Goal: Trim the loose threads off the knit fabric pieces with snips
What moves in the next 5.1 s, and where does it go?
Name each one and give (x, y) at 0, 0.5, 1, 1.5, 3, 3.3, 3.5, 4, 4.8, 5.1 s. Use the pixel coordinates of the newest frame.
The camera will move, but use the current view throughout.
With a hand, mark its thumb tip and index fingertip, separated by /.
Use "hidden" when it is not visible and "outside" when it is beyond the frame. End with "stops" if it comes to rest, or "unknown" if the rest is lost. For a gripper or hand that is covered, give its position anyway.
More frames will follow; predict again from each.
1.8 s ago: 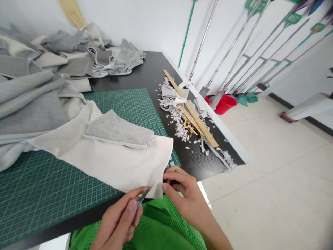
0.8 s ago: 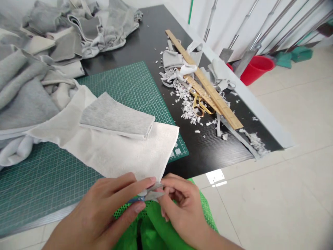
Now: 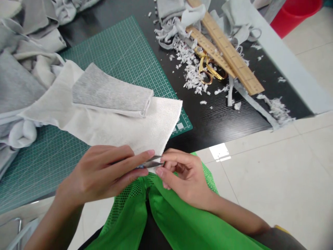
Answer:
blue-handled thread snips: (148, 164) (151, 164) (150, 162) (149, 163) (140, 163) (131, 160) (125, 158) (120, 170) (142, 182) (91, 174)
white knit fabric piece: (103, 124) (103, 125) (101, 126) (100, 126) (98, 126) (99, 127) (96, 123) (97, 127) (99, 133) (83, 130)
folded gray knit cuff piece: (111, 92) (111, 92) (111, 92) (111, 92) (111, 92) (111, 92) (111, 92) (111, 92) (111, 98) (110, 100)
left hand: (142, 168)/(152, 153) (142, 168)/(151, 153) (141, 166)/(150, 157) (139, 167)/(148, 157) (133, 167)/(144, 156) unknown
right hand: (155, 171)/(156, 166) (152, 172)/(155, 166) (155, 170)/(155, 164) (155, 169)/(153, 164) (155, 171)/(155, 164) (154, 171)/(154, 165) (154, 167)/(155, 166) (170, 163)/(159, 163) (163, 144)/(157, 142) (141, 152)/(141, 150)

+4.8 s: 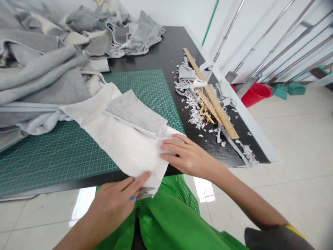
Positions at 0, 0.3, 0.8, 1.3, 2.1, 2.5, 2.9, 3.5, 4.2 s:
blue-handled thread snips: (140, 193) (102, 174) (83, 166) (82, 175) (90, 173) (80, 185) (84, 183) (82, 181) (78, 183)
white knit fabric piece: (120, 139) (112, 133) (92, 130) (88, 132) (94, 133) (91, 135) stops
folded gray knit cuff piece: (135, 115) (134, 116) (123, 118) (119, 121) stops
left hand: (130, 189)/(148, 171) (102, 169)/(123, 161) (89, 166)/(109, 160) (97, 174)/(113, 168) (84, 188)/(100, 163) (90, 188)/(95, 166) (97, 183)/(101, 164) (94, 183)/(97, 167) (91, 180)/(99, 170)
right hand: (168, 160)/(162, 157) (153, 161)/(151, 161) (116, 165)/(108, 164) (104, 166)/(101, 168) (106, 169)/(110, 173) (107, 169)/(108, 174) (112, 168)/(109, 174) (106, 169)/(110, 175) (105, 170)/(113, 174)

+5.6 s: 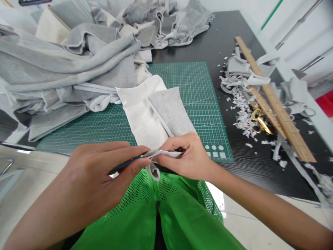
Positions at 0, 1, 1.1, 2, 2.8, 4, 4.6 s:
blue-handled thread snips: (135, 160) (133, 158) (133, 157) (134, 158) (136, 156) (141, 156) (141, 156)

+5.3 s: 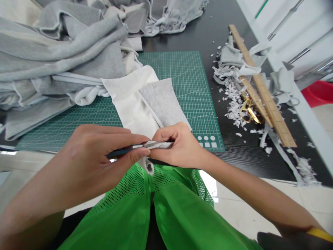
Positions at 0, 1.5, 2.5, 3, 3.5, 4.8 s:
blue-handled thread snips: (133, 148) (139, 147) (132, 153) (141, 154) (147, 154) (148, 145)
white knit fabric piece: (135, 110) (135, 110) (138, 115) (141, 116) (144, 116) (144, 109)
left hand: (144, 152)/(151, 145) (149, 151)/(155, 145) (143, 159)/(150, 148) (151, 160)/(159, 147) (156, 157)/(161, 150) (157, 149)/(161, 143)
right hand: (147, 154)/(157, 156) (142, 154)/(158, 154) (167, 158)/(168, 156) (165, 162)/(168, 158) (166, 159)/(169, 157) (167, 155)/(172, 152)

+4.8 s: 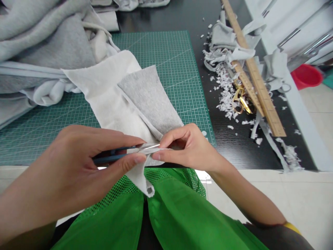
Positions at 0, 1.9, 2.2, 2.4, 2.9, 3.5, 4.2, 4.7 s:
blue-handled thread snips: (127, 152) (133, 158) (118, 162) (120, 162) (132, 157) (135, 160) stops
white knit fabric piece: (117, 110) (118, 114) (117, 115) stops
left hand: (139, 156)/(144, 148) (147, 162)/(138, 171) (135, 163)/(131, 174) (136, 166)/(141, 166) (143, 167)/(153, 149) (143, 169)/(151, 157) (144, 164)/(151, 159) (143, 167)/(149, 157)
right hand: (150, 165)/(157, 158) (158, 166)/(161, 161) (164, 165)/(164, 165) (163, 163)/(163, 165) (162, 163)/(163, 165) (161, 166)/(164, 163) (160, 169)/(165, 164) (160, 171)/(165, 165)

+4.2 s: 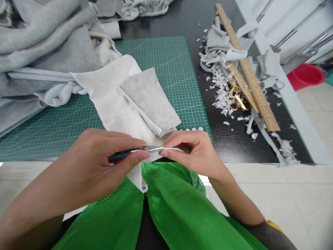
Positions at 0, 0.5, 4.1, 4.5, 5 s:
blue-handled thread snips: (135, 151) (135, 151) (141, 152) stops

